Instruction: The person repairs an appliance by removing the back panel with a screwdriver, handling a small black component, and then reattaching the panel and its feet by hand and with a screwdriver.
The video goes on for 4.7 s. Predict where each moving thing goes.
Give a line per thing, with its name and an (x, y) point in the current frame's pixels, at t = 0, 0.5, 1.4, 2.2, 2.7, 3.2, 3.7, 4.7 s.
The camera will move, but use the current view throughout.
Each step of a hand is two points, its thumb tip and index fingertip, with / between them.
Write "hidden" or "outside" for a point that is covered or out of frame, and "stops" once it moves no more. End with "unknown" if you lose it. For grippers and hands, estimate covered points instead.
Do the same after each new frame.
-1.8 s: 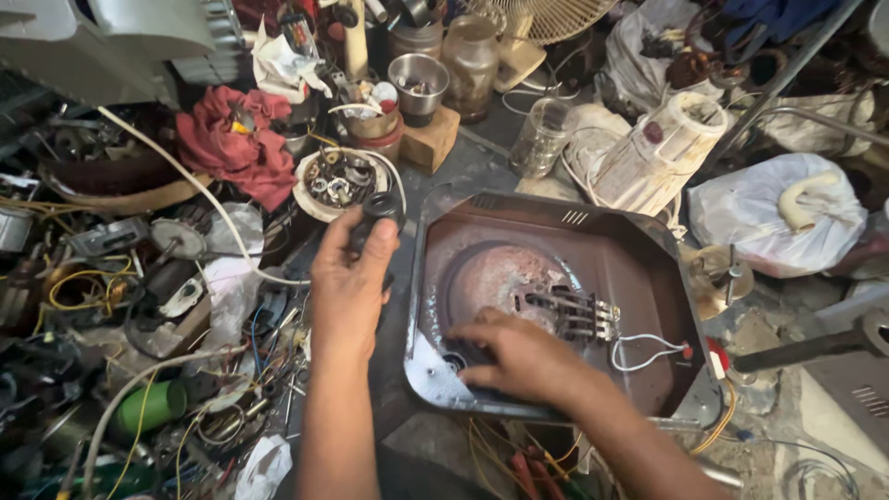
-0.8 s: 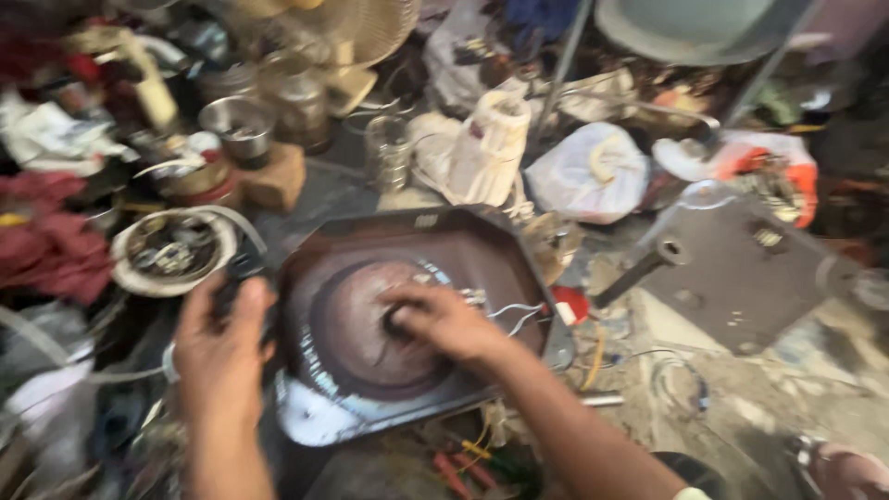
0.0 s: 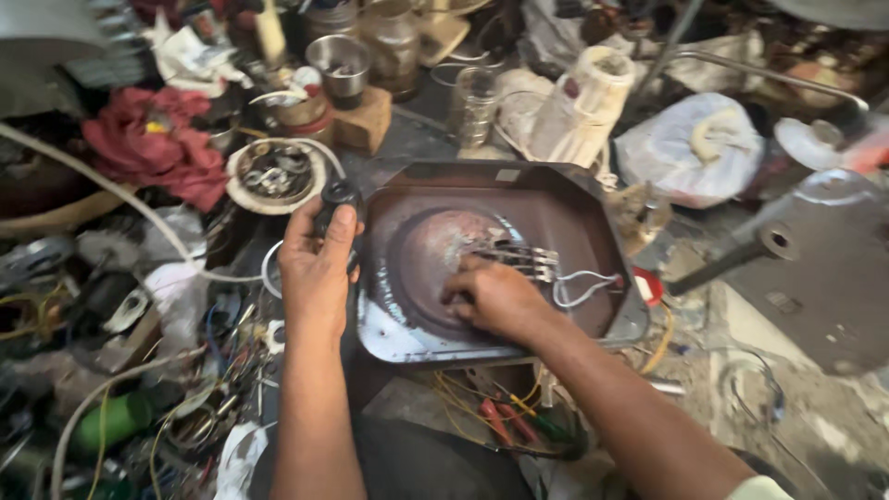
black rubber foot: (461, 299) (529, 313) (524, 421) (529, 382) (535, 367) (552, 395) (524, 385) (528, 393)
black rubber foot: (339, 194) (343, 336) (359, 343) stops
black rubber foot: (325, 222) (312, 348) hidden (352, 445) stops
left hand: (349, 210)/(337, 195) (339, 344)/(335, 332) (309, 349)/(298, 338) (438, 387)/(441, 376) (488, 417)/(493, 394) (534, 412)/(530, 403) (508, 385)/(504, 376) (542, 416)/(540, 392)
right hand: (460, 313)/(449, 301) (497, 322)/(495, 317) (490, 420)/(490, 417) (567, 371)/(525, 356) (563, 370)/(535, 343) (557, 381)/(535, 370) (548, 387)/(504, 361) (547, 373)/(508, 365)

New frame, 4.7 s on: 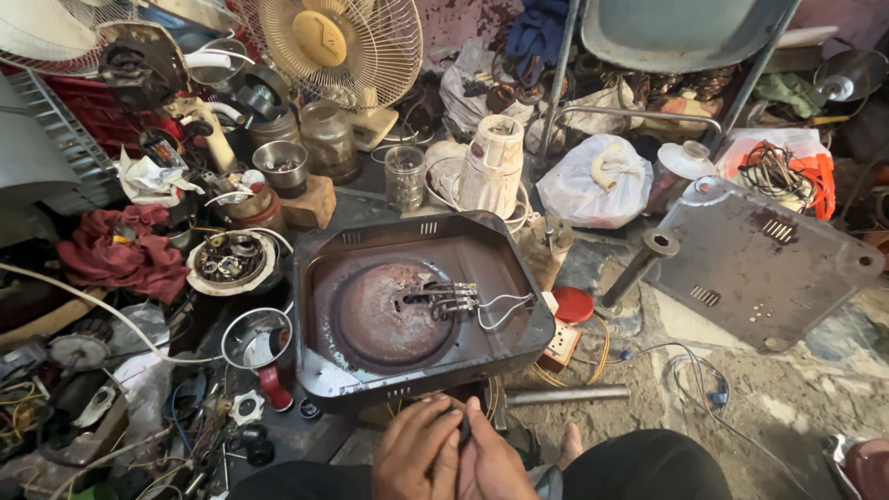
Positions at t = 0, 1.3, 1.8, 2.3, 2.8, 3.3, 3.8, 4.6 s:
grey metal back panel with vents: (757, 261) (747, 261) (771, 280) outside (622, 154) (435, 299) (410, 312) (427, 316)
black rubber foot: (461, 424) hidden hidden hidden (293, 465) stops
right hand: (476, 402)/(442, 401) (757, 271)/(793, 225) (797, 305)/(819, 294) outside (702, 199)/(711, 193) (506, 336)/(502, 321) (551, 350)/(548, 334) (551, 374)/(561, 354)

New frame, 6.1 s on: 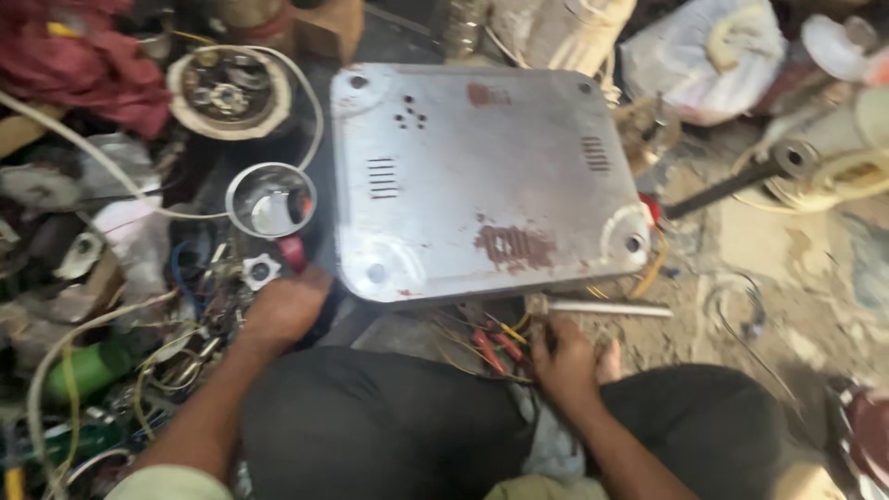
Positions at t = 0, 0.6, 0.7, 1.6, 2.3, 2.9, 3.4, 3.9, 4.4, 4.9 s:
green screwdriver handle: hidden hidden hidden (539, 341) (681, 273) (666, 315) (828, 295) (662, 301) (665, 319) (601, 299)
screwdriver shaft with yellow sleeve: (511, 333) (511, 333) (511, 333) hidden (636, 209) (462, 172) (225, 121) (541, 209) (536, 211) (547, 224)
black rubber foot: hidden (357, 349) (447, 337) (513, 202) (512, 185) (571, 196) stops
left hand: (311, 295)/(314, 287) (344, 367)/(341, 299) (403, 359)/(419, 307) (517, 217)/(498, 174) (504, 208)/(498, 160) (598, 294)/(630, 262) (263, 126)/(274, 126) (562, 216)/(556, 202) (562, 216)/(546, 210) (577, 248)/(575, 249)
right hand: (538, 333)/(542, 321) (541, 350)/(538, 345) (538, 352)/(538, 346) (528, 346)/(542, 337) (648, 276)/(638, 254) (630, 313)/(620, 286) (808, 310)/(782, 289) (609, 299)/(596, 259) (601, 313)/(605, 275) (585, 303)/(570, 277)

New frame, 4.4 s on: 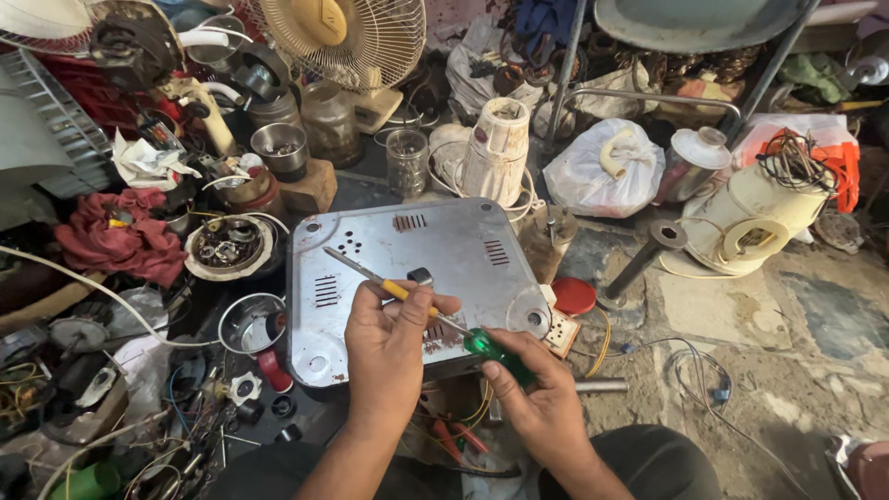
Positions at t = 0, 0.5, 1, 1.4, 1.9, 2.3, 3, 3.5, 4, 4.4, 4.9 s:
green screwdriver handle: (497, 354) (475, 351) (517, 340) (601, 323) (602, 306) (596, 311) (598, 311) (645, 205) (530, 109) (530, 111) (516, 116)
screwdriver shaft with yellow sleeve: (393, 289) (424, 300) (491, 279) (611, 263) (603, 267) (595, 274) (600, 273) (567, 199) (504, 158) (504, 156) (499, 162)
black rubber foot: (420, 278) (420, 278) (420, 278) (434, 285) (484, 177) (492, 182) (498, 185) (493, 191) stops
left hand: (422, 291)/(417, 290) (447, 315)/(455, 317) (450, 305)/(448, 281) (438, 305)/(429, 262) (490, 194)/(469, 176) (494, 189)/(480, 188) (501, 202)/(485, 191) (502, 216)/(494, 188) (500, 217)/(489, 196) stops
right hand: (486, 366)/(487, 335) (486, 363)/(478, 346) (524, 345)/(509, 328) (602, 313)/(600, 302) (596, 305)/(598, 303) (591, 312)/(591, 312) (595, 314)/(593, 312) (641, 208)/(676, 186) (521, 119)/(535, 68) (522, 118)/(535, 70) (504, 116)/(503, 76)

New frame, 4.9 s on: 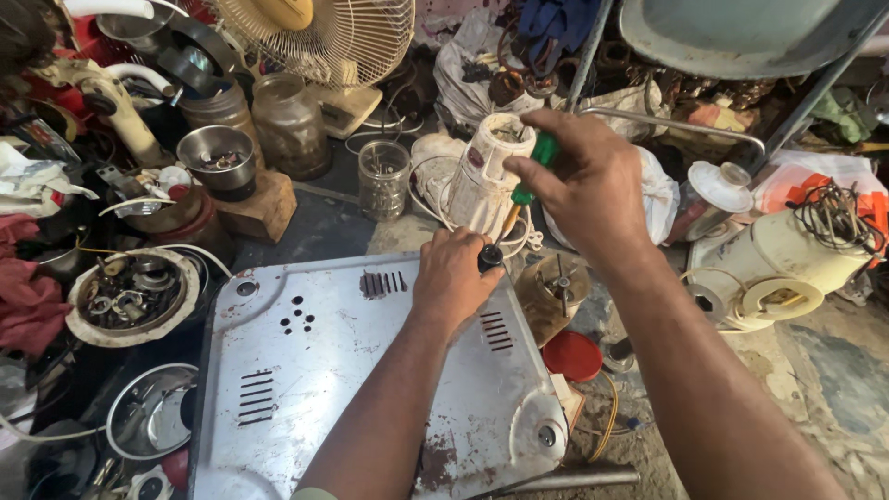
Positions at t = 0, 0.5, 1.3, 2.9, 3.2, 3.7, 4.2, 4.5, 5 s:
green screwdriver handle: (536, 162) (535, 156) (537, 158) (539, 169) (539, 169) (694, 305) (690, 395) (689, 427) (634, 410)
screwdriver shaft with yellow sleeve: (508, 222) (509, 221) (509, 222) (511, 227) (511, 225) (628, 297) (660, 419) (672, 466) hidden
left hand: (498, 273)/(486, 242) (499, 272)/(486, 243) (499, 273)/(486, 243) (500, 274)/(487, 241) (500, 273)/(487, 242) (403, 246)/(396, 199) outside outside outside/(132, 485)
right hand: (519, 161)/(523, 108) (520, 159)/(530, 105) (518, 164)/(535, 105) (528, 163)/(536, 103) (524, 167)/(533, 118) (690, 255)/(738, 223) unknown

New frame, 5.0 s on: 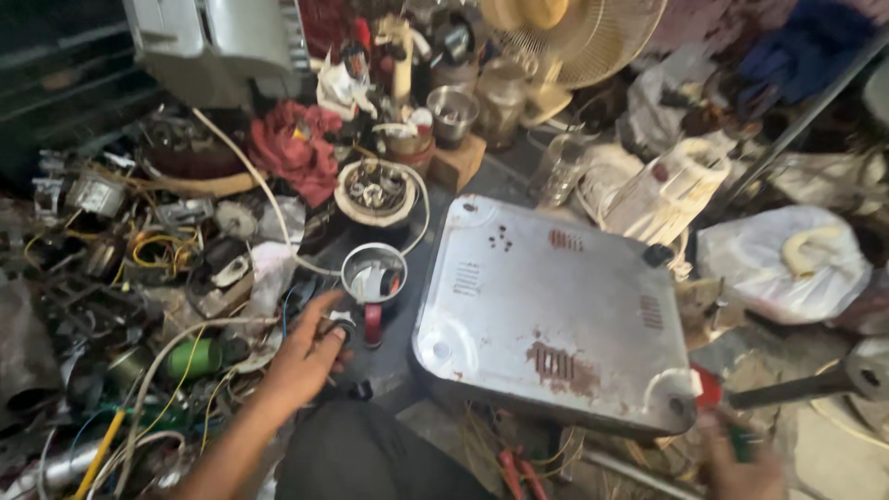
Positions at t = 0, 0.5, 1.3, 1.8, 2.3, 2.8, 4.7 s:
green screwdriver handle: (740, 443) (683, 445) (663, 459) (678, 461) (705, 478) (706, 476) (670, 456)
black rubber foot: (338, 329) (405, 351) (405, 359) (405, 361) (381, 333) (393, 336) hidden
left hand: (344, 332)/(346, 310) (445, 378)/(406, 308) (448, 382)/(411, 312) (449, 384)/(421, 315) (392, 347)/(387, 312) (396, 326)/(403, 310) (422, 302)/(412, 287)
right hand: (715, 425)/(724, 420) (638, 424)/(683, 399) (626, 431)/(658, 415) (635, 439)/(663, 420) (670, 441)/(693, 422) (677, 439)/(694, 424) (654, 436)/(667, 423)

